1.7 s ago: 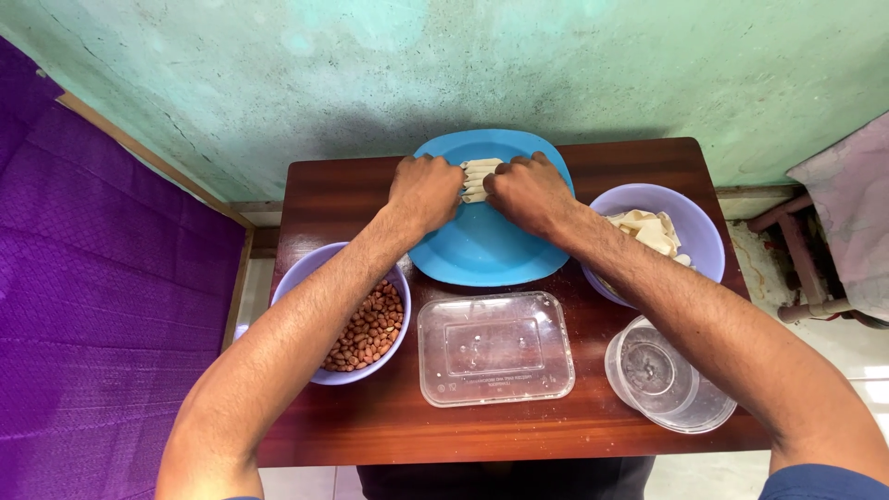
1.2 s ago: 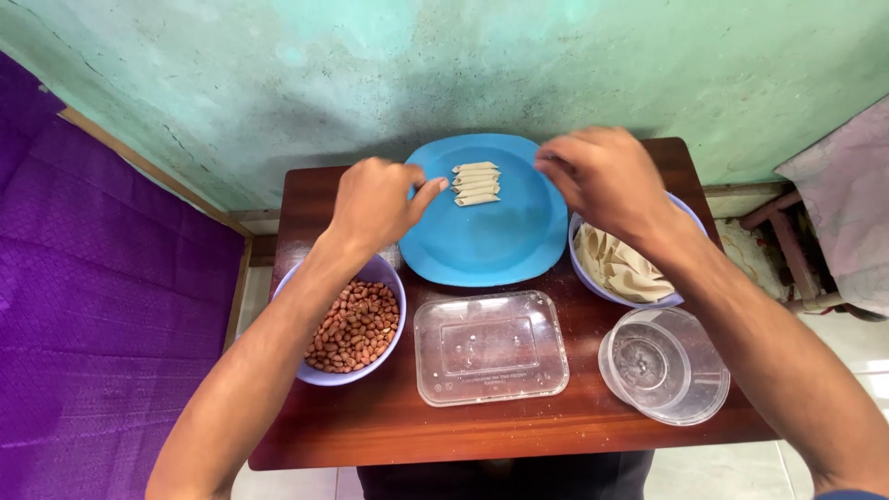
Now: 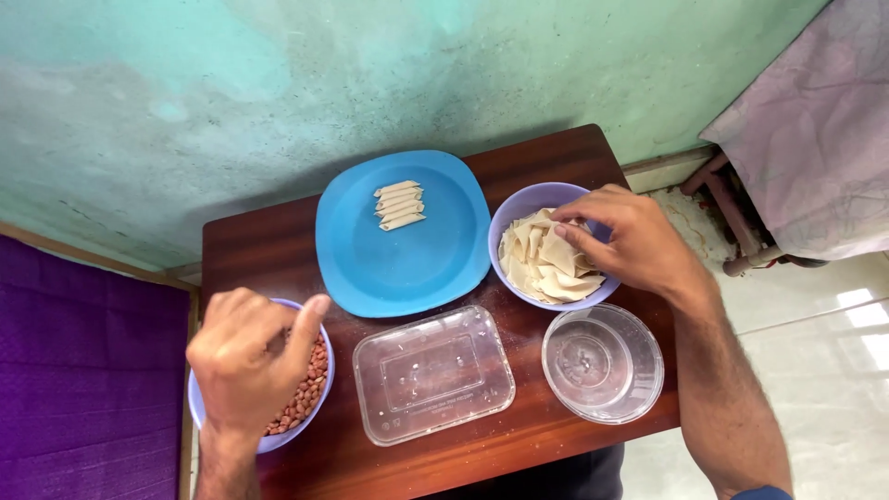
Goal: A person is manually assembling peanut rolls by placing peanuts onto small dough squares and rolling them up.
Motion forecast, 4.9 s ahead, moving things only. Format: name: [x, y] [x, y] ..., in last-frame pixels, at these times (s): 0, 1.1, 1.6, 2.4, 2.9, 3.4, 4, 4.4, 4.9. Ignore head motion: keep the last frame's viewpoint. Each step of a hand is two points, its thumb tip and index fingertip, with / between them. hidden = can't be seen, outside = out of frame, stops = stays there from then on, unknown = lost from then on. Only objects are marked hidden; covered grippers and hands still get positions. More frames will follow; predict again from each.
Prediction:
small pale dough square: hidden [565, 238] [570, 233] [569, 222] [536, 242] [536, 242] [535, 259] [535, 245] [538, 243]
left hand: [316, 299]/[295, 339] [524, 262]/[535, 250] [547, 248]/[547, 235] [552, 196]/[555, 189] [522, 222]/[520, 191] [527, 252]/[512, 205] [523, 235]/[511, 271] [531, 256]/[525, 241] [525, 262]/[521, 236]
right hand: [565, 236]/[557, 217] [609, 243]/[581, 247] [602, 258]/[588, 249] [586, 224]/[570, 220] [544, 249]/[548, 228] [536, 252]/[534, 238] [531, 273]/[531, 258] [550, 235]/[540, 249] [541, 246]/[539, 237]

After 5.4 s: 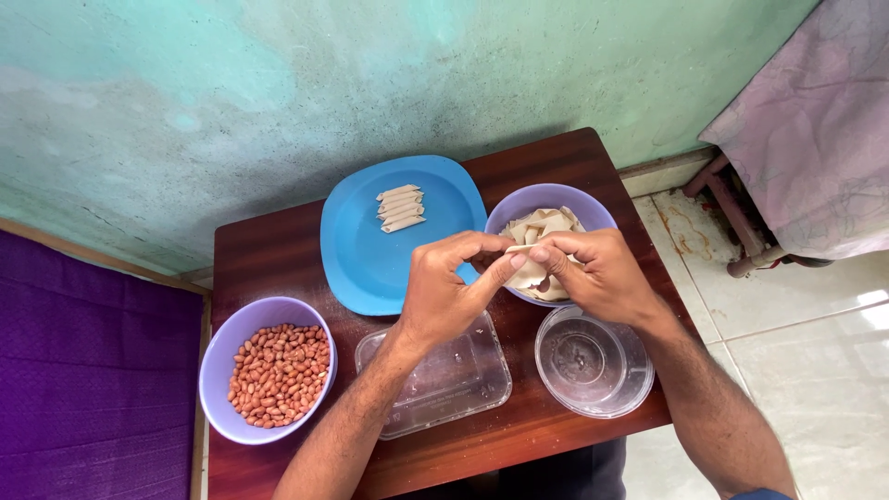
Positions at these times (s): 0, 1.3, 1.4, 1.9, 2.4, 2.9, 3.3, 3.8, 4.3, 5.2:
small pale dough square: [525, 260] [461, 295] [434, 305] [377, 429] [362, 398] [376, 387] [368, 390] [334, 400] [340, 419] [305, 419]
left hand: [516, 256]/[515, 250] [483, 265]/[483, 270] [468, 285]/[468, 285] [412, 414]/[412, 387] [421, 411]/[409, 391] [423, 406]/[419, 393] [414, 408]/[412, 398] [412, 409]/[412, 399] [403, 415]/[400, 397] [378, 413]/[378, 407]
right hand: [537, 249]/[531, 276] [503, 297]/[497, 282] [489, 305]/[479, 285] [469, 407]/[464, 386] [435, 383]/[431, 371] [444, 401]/[437, 387] [440, 407]/[431, 393] [413, 399]/[403, 385] [307, 375]/[282, 352] [304, 341]/[279, 338]

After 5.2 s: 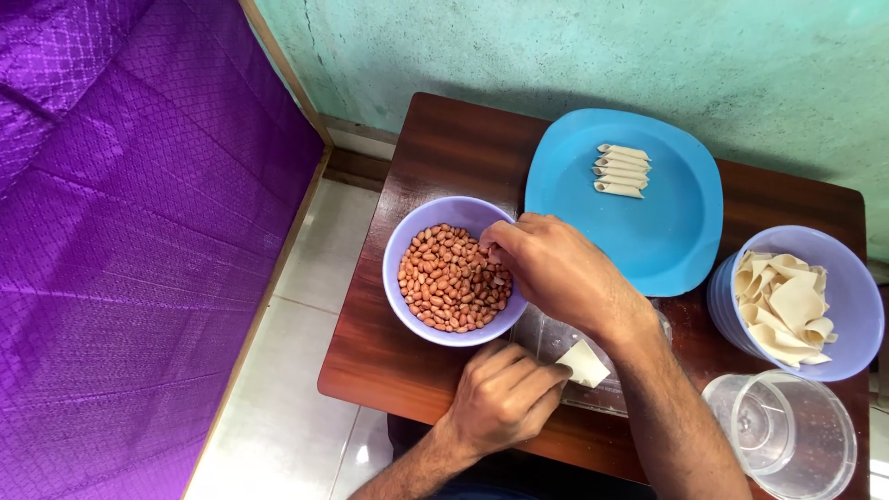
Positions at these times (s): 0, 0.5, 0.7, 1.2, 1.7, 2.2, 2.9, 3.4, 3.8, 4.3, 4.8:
left hand: [557, 376]/[563, 371] [559, 374]/[558, 373] [564, 381]/[553, 389] [452, 286]/[451, 254] [441, 281]/[454, 272] [437, 254]/[456, 244] [447, 262]/[449, 248] [459, 294]/[458, 251] [432, 265]/[450, 245] [436, 245]/[446, 239] [429, 226]/[445, 224]
right hand: [516, 267]/[494, 251] [499, 274]/[468, 252] [491, 284]/[489, 276] [484, 278]/[479, 284] [505, 264]/[491, 258] [494, 259]/[482, 260] [471, 302]/[489, 290] [493, 259]/[489, 259] [482, 289]/[486, 282] [474, 282]/[466, 275] [448, 315]/[432, 282]

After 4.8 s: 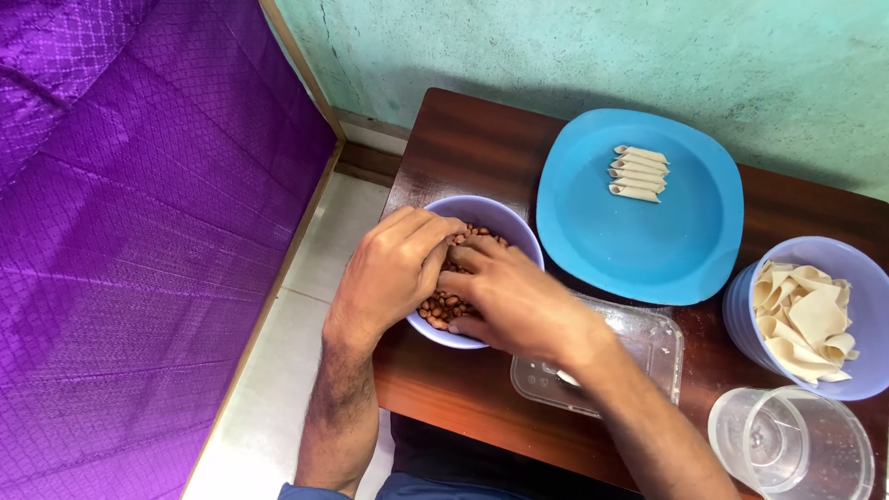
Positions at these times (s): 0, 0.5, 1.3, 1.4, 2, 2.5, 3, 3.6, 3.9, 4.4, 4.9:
left hand: [442, 233]/[458, 231] [444, 258]/[455, 244] [461, 286]/[473, 264] [460, 281]/[474, 263] [454, 276]/[468, 258] [456, 252]/[464, 247] [446, 234]/[463, 227] [455, 245]/[476, 237] [476, 261]/[485, 246] [481, 274]/[472, 270] [453, 234]/[463, 238]
right hand: [459, 323]/[444, 288] [486, 289]/[466, 271] [509, 270]/[484, 258] [512, 267]/[485, 253] [514, 265]/[480, 262] [517, 263]/[486, 257] [471, 316]/[472, 259] [494, 258]/[481, 252] [501, 257]/[493, 268] [519, 262]/[514, 277] [486, 287]/[476, 260]

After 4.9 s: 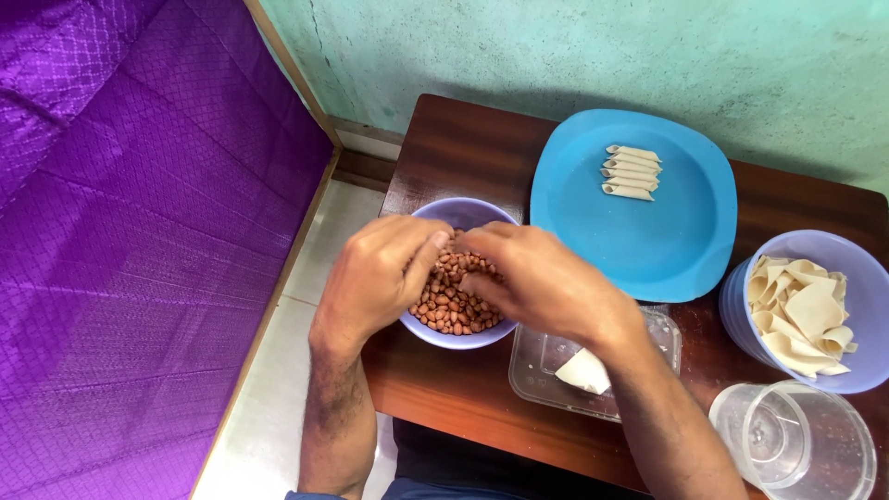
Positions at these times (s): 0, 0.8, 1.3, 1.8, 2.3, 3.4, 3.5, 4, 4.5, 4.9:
left hand: [440, 235]/[451, 239] [427, 225]/[437, 228] [422, 228]/[446, 222] [447, 266]/[465, 262] [434, 253]/[460, 248] [444, 249]/[474, 242] [444, 245]/[474, 232] [443, 245]/[473, 230] [463, 267]/[470, 248] [454, 270]/[472, 258]
right hand: [476, 288]/[465, 261] [461, 290]/[440, 260] [467, 263]/[451, 260] [497, 236]/[469, 247] [504, 268]/[481, 262] [513, 241]/[498, 256] [512, 255]/[499, 260] [487, 288]/[491, 289] [507, 271]/[495, 269] [515, 252]/[509, 256]

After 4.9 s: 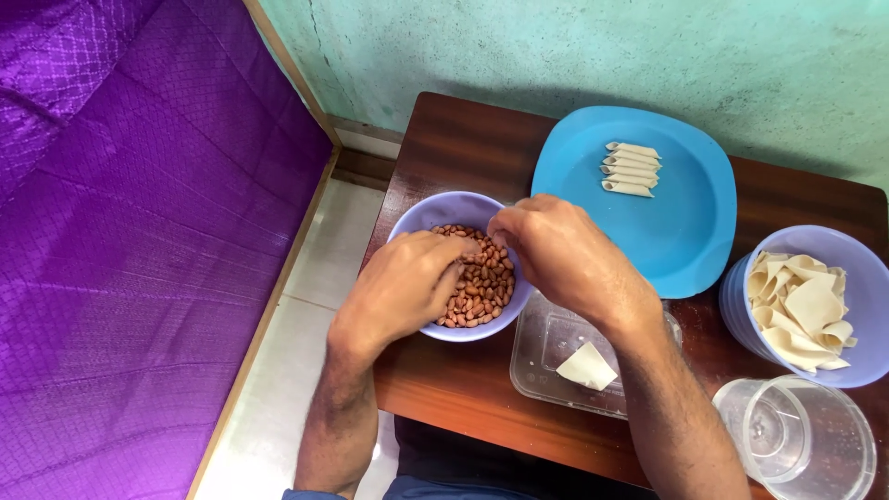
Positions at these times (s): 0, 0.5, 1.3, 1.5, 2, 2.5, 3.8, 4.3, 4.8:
small pale dough square: [586, 367] [586, 367] [586, 367] [586, 367] [586, 367] [584, 380] [590, 384] stops
pinch of peanuts: hidden [505, 232] [524, 198] [552, 234] [673, 357] [622, 408] [608, 419] [606, 418] hidden
left hand: [453, 262]/[472, 251] [453, 265]/[467, 253] [477, 263]/[447, 273] [485, 252]/[450, 275] [602, 402]/[606, 404] [597, 418]/[601, 417] [603, 417]/[600, 416] [598, 416]/[599, 416] [598, 409]/[596, 411]
right hand: [514, 244]/[508, 248] [508, 231]/[511, 241] [532, 201]/[517, 201] [559, 232]/[546, 235] [677, 368]/[671, 355] [626, 411]/[623, 407] [619, 429]/[619, 420] [615, 427]/[613, 421] [616, 422]/[614, 419]

